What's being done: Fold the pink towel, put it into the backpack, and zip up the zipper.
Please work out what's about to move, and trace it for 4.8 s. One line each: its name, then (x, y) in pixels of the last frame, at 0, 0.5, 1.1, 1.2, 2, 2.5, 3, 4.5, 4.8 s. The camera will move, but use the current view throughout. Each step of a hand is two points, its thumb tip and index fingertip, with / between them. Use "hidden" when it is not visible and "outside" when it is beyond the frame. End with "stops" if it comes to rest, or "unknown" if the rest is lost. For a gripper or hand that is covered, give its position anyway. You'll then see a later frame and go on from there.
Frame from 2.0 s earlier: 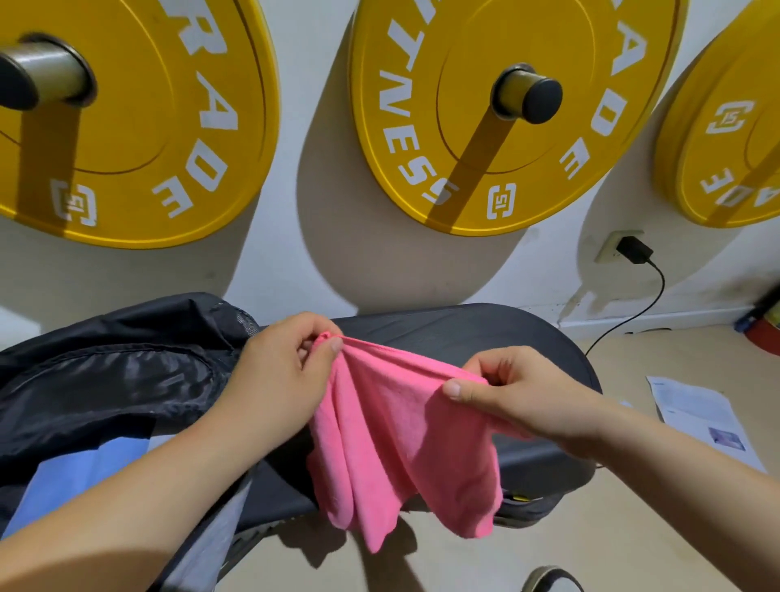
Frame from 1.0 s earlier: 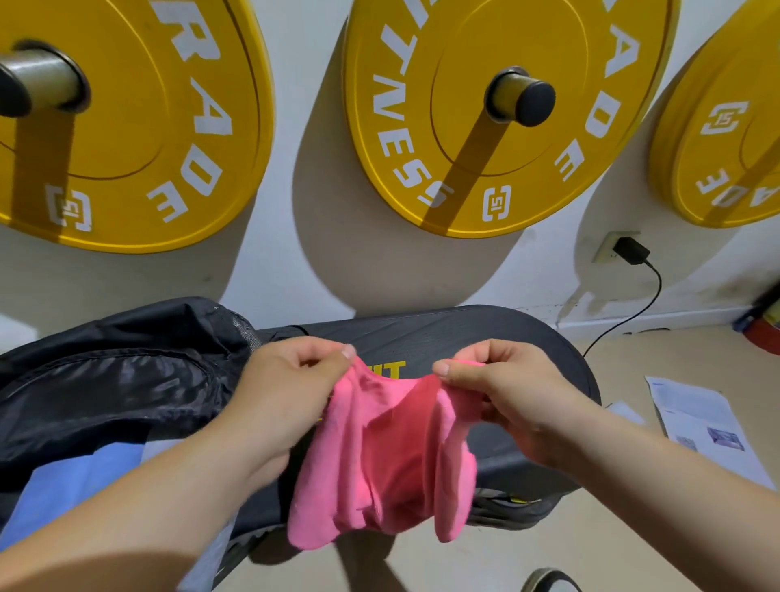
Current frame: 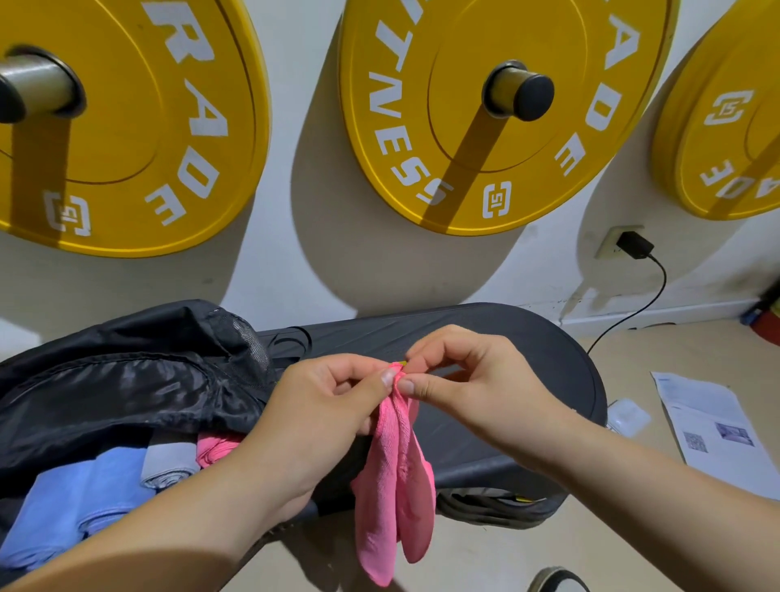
pink towel: (394, 476) (394, 474) (390, 487) (376, 484) (417, 384) (436, 478) (416, 308) (404, 424) (408, 423)
left hand: (392, 374)/(404, 377) (397, 370)/(413, 371) (374, 377)/(390, 372) (354, 360)/(369, 358) (274, 330)/(285, 320) (302, 369)/(327, 370) (294, 339)/(308, 332) (339, 412)/(332, 384) (342, 414)/(337, 404)
right hand: (398, 385)/(408, 379) (410, 375)/(421, 374) (395, 422)/(407, 411) (401, 438)/(418, 428) (527, 315)/(505, 328) (543, 330)/(549, 353) (529, 314)/(524, 319) (459, 380)/(467, 376) (458, 396)/(471, 389)

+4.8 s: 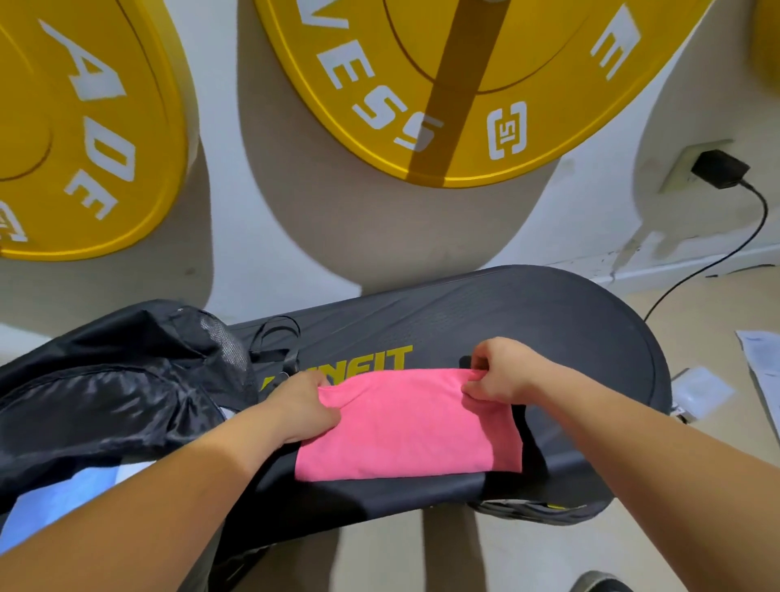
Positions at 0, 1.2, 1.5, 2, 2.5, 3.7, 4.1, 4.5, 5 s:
pink towel: (408, 425) (400, 373) (394, 367) (394, 367) (396, 363) (379, 394) (381, 405) (379, 397) (376, 410)
left hand: (333, 416)/(327, 404) (379, 471)/(371, 450) (379, 461)/(381, 448) (358, 444)/(375, 436) (371, 433)/(372, 437) (342, 473)/(360, 462) (335, 449)/(335, 443) (333, 469)/(343, 459) (335, 435)/(325, 434)
right hand: (469, 389)/(485, 382) (463, 442)/(485, 460) (406, 456)/(425, 432) (423, 446)/(432, 431) (418, 458)/(412, 417) (423, 460)/(411, 446) (427, 454)/(427, 453) (415, 479)/(418, 450) (411, 428)/(420, 434)

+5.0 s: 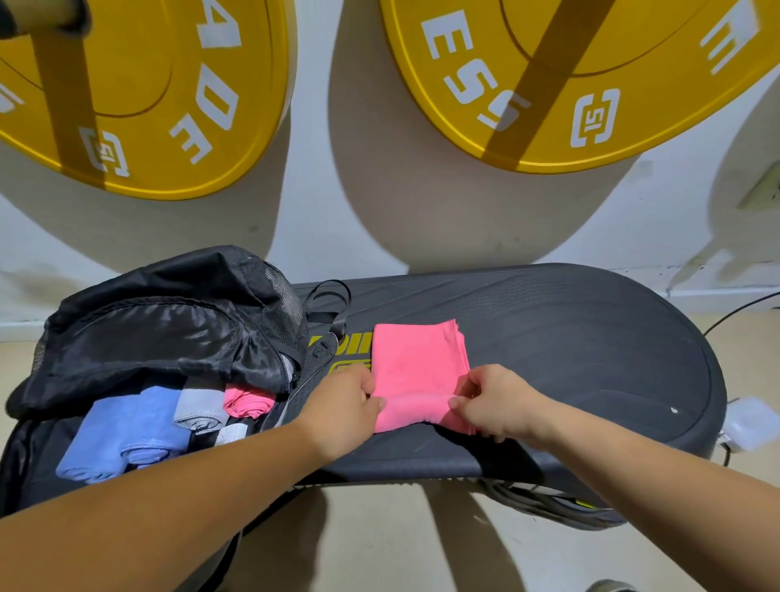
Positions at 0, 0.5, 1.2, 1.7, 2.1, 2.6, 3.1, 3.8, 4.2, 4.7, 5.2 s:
pink towel: (419, 378) (418, 371) (414, 386) (417, 409) (417, 413) (421, 431) (417, 412) (34, 450) (8, 477) (67, 413) (64, 433)
black and gray backpack: (156, 385) (156, 385) (156, 385) (156, 385) (156, 385) (156, 385) (156, 385) (181, 428) (223, 421) (222, 410) (202, 423)
rolled gray towel: (201, 408) (201, 408) (201, 408) (201, 408) (201, 408) (201, 408) (201, 408) (201, 408) (201, 408) (201, 408) (187, 390)
left hand: (376, 396)/(367, 393) (391, 414)/(389, 403) (388, 443)/(387, 423) (389, 399)/(395, 404) (393, 402)/(395, 394) (396, 432)/(407, 407) (397, 417)/(408, 392) outside outside (41, 418)/(37, 442) (177, 440)/(192, 400)
right hand: (452, 401)/(459, 408) (453, 431)/(461, 404) (421, 418)/(442, 390) (437, 397)/(451, 394) (437, 405)/(433, 391) (444, 434)/(441, 412) (429, 392)/(435, 402) (143, 410)/(179, 373) (107, 404)/(117, 372) (95, 343)/(107, 338) (191, 352)/(210, 353)

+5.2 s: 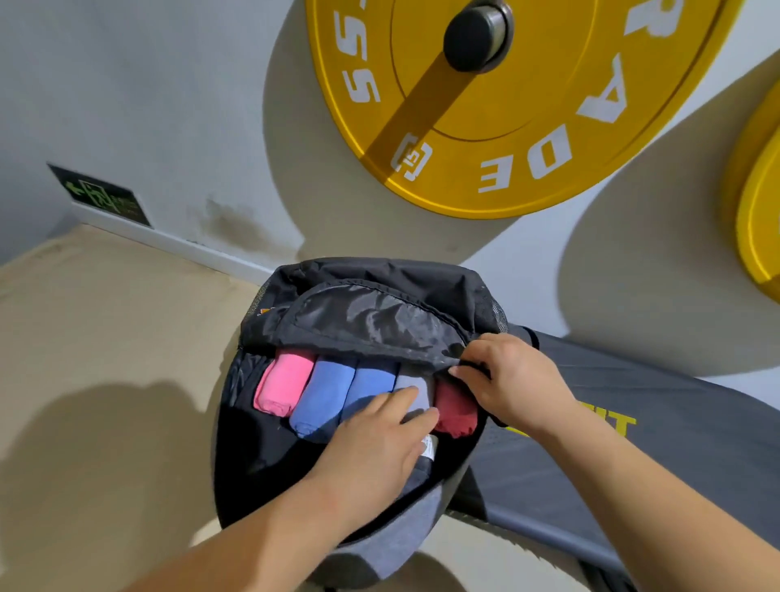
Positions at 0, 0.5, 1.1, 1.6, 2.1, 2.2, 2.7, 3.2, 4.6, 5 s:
pink towel: (283, 383) (283, 383) (283, 383) (283, 383) (287, 380) (289, 375) (291, 357) hidden hidden hidden
black and gray backpack: (363, 409) (367, 402) (374, 409) (369, 400) (368, 400) (368, 399) (369, 398) (359, 406) (380, 387) (368, 393)
rolled blue towel: (322, 398) (322, 398) (324, 392) (356, 352) (323, 363) (323, 363) (323, 363) hidden hidden hidden
rolled blue towel: (367, 391) (367, 391) (372, 405) (380, 360) (357, 377) (357, 377) (357, 377) hidden hidden hidden
rolled gray towel: (413, 391) (410, 397) (406, 405) (406, 405) hidden hidden hidden hidden hidden hidden
rolled coral-pink towel: (455, 408) (455, 389) (444, 386) (433, 384) hidden hidden hidden hidden hidden hidden
left hand: (419, 440)/(436, 408) (427, 384)/(432, 374) (363, 452)/(353, 422) (366, 371)/(367, 360) (293, 415)/(287, 385) (298, 410)/(287, 377) (295, 409)/(295, 374) (212, 367)/(226, 364) (209, 402)/(222, 404) (218, 542)/(219, 555)
right hand: (451, 366)/(464, 372) (456, 328)/(469, 344) (391, 365)/(398, 348) (405, 320)/(414, 324) (360, 350)/(373, 338) (363, 336)/(375, 337) (351, 340)/(381, 330) (361, 397)/(382, 383) (244, 389)/(249, 354) (247, 398)/(249, 369)

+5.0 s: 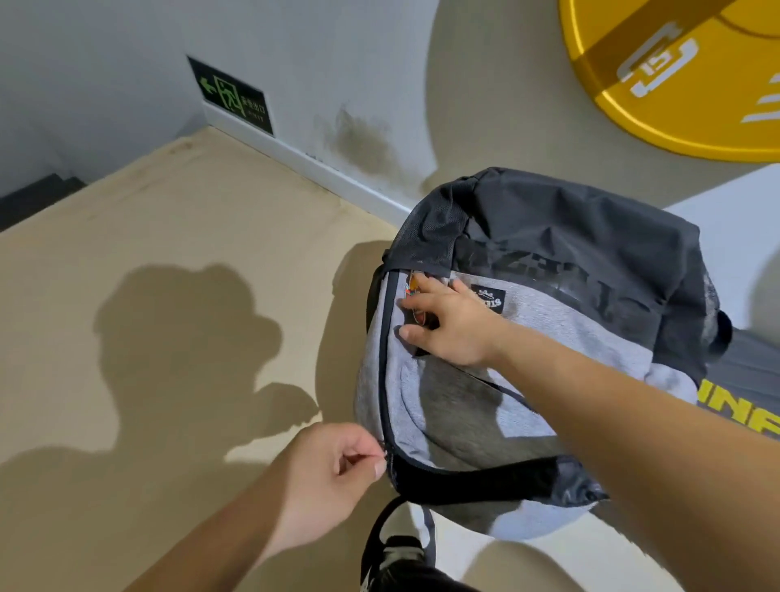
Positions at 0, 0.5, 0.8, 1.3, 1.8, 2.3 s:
black and gray backpack: (536, 348) (551, 358) (554, 366) (543, 368) (576, 375) (567, 376)
left hand: (380, 461)/(384, 474) (375, 397)/(377, 436) (395, 405)/(388, 438) (374, 366)/(349, 398) (639, 501)/(620, 483) (599, 491)/(598, 508)
right hand: (402, 325)/(399, 296) (400, 437)/(405, 441) (410, 449)/(437, 468) (638, 497)/(647, 515) (656, 482)/(669, 508) (737, 429)/(733, 453)

